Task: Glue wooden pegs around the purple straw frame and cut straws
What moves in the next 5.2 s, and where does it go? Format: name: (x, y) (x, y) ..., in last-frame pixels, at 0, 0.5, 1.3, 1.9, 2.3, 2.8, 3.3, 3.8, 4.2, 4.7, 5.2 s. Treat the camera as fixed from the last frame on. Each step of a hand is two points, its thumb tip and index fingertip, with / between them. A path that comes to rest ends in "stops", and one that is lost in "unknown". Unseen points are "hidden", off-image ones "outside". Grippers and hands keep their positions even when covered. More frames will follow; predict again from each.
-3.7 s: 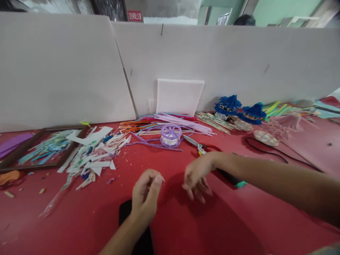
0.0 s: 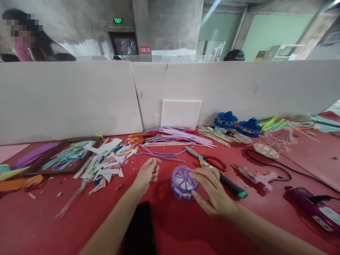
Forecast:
purple straw frame: (184, 183) (184, 184) (184, 184) (184, 184) (184, 184) (184, 184) (186, 189) (185, 189) (187, 190) (185, 191) (183, 192)
short wooden peg: hidden hidden hidden hidden hidden (180, 150) (194, 167) (193, 166) (200, 163) (196, 169) (193, 179)
left hand: (160, 161)/(161, 159) (168, 178)/(170, 178) (113, 118)/(144, 123) (158, 184)/(163, 172) unknown
right hand: (195, 190)/(189, 175) (187, 186)/(184, 164) (129, 141)/(122, 126) unknown

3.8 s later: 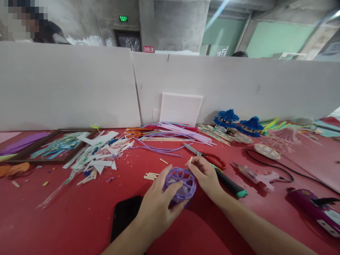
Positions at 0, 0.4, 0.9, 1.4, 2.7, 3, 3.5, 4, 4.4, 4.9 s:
purple straw frame: (181, 184) (182, 185) (180, 185) (178, 186) (179, 179) (181, 182) (182, 182) (180, 183) (173, 179) (172, 178)
pink hot glue gun: (259, 177) (259, 177) (259, 177) (259, 177) (259, 177) (259, 177) (261, 175) (280, 130) (224, 167) (229, 181)
short wooden peg: (191, 160) (198, 158) (194, 163) (190, 173) (183, 187) (197, 181) stops
left hand: (181, 201)/(182, 183) (176, 200)/(182, 183) (178, 199)/(181, 183) (175, 199)/(177, 182) (176, 195)/(180, 191) (176, 195)/(179, 192) (174, 193)/(178, 187) (183, 199)/(163, 166) (177, 190)/(163, 164) (168, 192)/(162, 166)
right hand: (188, 163)/(190, 165) (195, 162)/(196, 164) (193, 169)/(193, 160) (190, 174)/(188, 170) (188, 185)/(183, 183) (206, 179)/(200, 177) (270, 173)/(257, 171) (268, 132)/(280, 143) (222, 175)/(219, 174) (228, 186)/(218, 177)

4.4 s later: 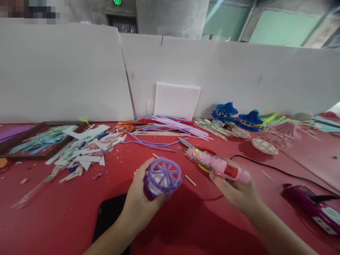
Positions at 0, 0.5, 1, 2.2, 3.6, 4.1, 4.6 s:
purple straw frame: (163, 178) (161, 178) (160, 178) (158, 178) (153, 173) (159, 180) (160, 185)
pink hot glue gun: (218, 165) (222, 180) (218, 183) (207, 184) (213, 161) (210, 176) (212, 182)
snips with red and yellow handles: (197, 149) (197, 149) (197, 149) (197, 149) (189, 144) (195, 146) (195, 146)
black and teal utility knife: (220, 175) (220, 175) (220, 175) (220, 175) (212, 152) (225, 158) (225, 158)
left hand: (167, 190)/(153, 161) (157, 191)/(151, 164) (157, 192)/(150, 165) (159, 188)/(150, 166) (156, 184)/(142, 163) (161, 192)/(140, 163) (163, 197)/(148, 166)
right hand: (216, 174)/(212, 172) (222, 185)/(211, 176) (218, 191)/(208, 176) (213, 195)/(206, 179) (208, 169)/(208, 158) (216, 192)/(201, 179) (214, 196)/(206, 192)

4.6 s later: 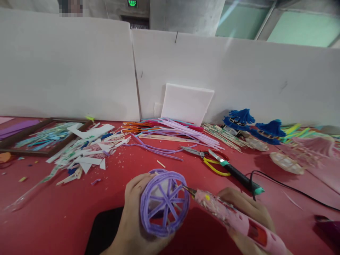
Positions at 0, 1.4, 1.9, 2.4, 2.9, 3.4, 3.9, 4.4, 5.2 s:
purple straw frame: (165, 203) (164, 200) (186, 226) (182, 224) (179, 218) (181, 224) stops
pink hot glue gun: (236, 220) (234, 209) (216, 179) (225, 182) stops
short wooden peg: (198, 198) (198, 198) (198, 198) (195, 188) (192, 176) (196, 191) (185, 192) stops
left hand: (167, 216)/(152, 179) (166, 212)/(150, 180) outside/(173, 188) outside/(168, 181) outside/(174, 190) outside/(174, 196) outside/(174, 196) outside/(173, 197) outside/(173, 196)
right hand: (232, 229)/(220, 218) (231, 215)/(220, 196) (231, 180)/(219, 170) (203, 196)/(194, 196) (199, 174)/(195, 174) (200, 188)/(198, 183) (191, 190)/(187, 190) (190, 190)/(184, 188) (192, 192)/(186, 192)

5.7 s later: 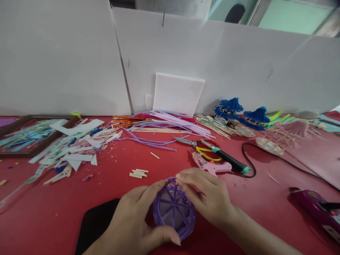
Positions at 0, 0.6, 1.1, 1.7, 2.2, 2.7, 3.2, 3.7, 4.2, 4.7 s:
purple straw frame: (174, 210) (174, 210) (174, 209) (175, 210) (175, 211) (174, 213) (159, 190) (171, 207) (162, 192) (166, 196)
pink hot glue gun: (211, 165) (211, 165) (211, 165) (211, 165) (211, 165) (207, 166) (201, 168) (222, 169) (215, 151) (221, 170)
short wooden peg: (177, 180) (177, 181) (177, 179) (178, 180) (179, 180) (177, 181) (153, 155) (172, 173) (159, 161) (165, 166)
left hand: (183, 251)/(167, 184) (184, 252)/(168, 184) (184, 247)/(168, 180) outside/(166, 184) outside/(155, 173) (177, 252)/(167, 176) (168, 218)/(153, 165) (179, 247)/(165, 174) (176, 234)/(157, 166) (176, 242)/(155, 166)
right hand: (183, 181)/(175, 182) (181, 183)/(175, 180) (182, 180)/(175, 179) (183, 185)/(177, 173) (204, 176)/(190, 168) (223, 175)/(208, 159) (214, 173)/(203, 162) (201, 172)/(203, 165) (196, 171)/(200, 168) (206, 183)/(199, 183)

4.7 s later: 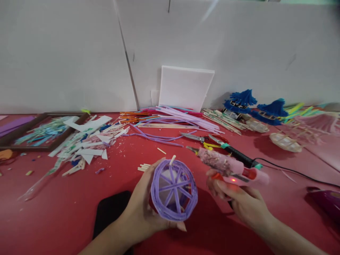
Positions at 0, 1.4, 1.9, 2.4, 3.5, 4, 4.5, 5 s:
purple straw frame: (174, 190) (169, 189) (170, 189) (170, 190) (169, 189) (175, 194) (185, 212) (185, 211)
pink hot glue gun: (231, 166) (225, 199) (228, 203) (230, 201) (228, 200) (239, 177) (210, 165) hidden
short wooden peg: (172, 161) (169, 161) (174, 165) (174, 166) (174, 165) (178, 164) (188, 181) (187, 180)
left hand: (185, 233)/(163, 161) (177, 210)/(160, 159) (175, 209)/(159, 162) (175, 209)/(158, 162) (174, 208)/(159, 162) (181, 225)/(168, 166) outside/(178, 175) outside/(175, 172)
right hand: (214, 179)/(207, 178) (217, 191)/(211, 189) (225, 204)/(216, 185) (224, 200)/(216, 189) (223, 197)/(215, 188) (231, 180)/(226, 165) (226, 168)/(207, 154) (158, 150)/(159, 148)

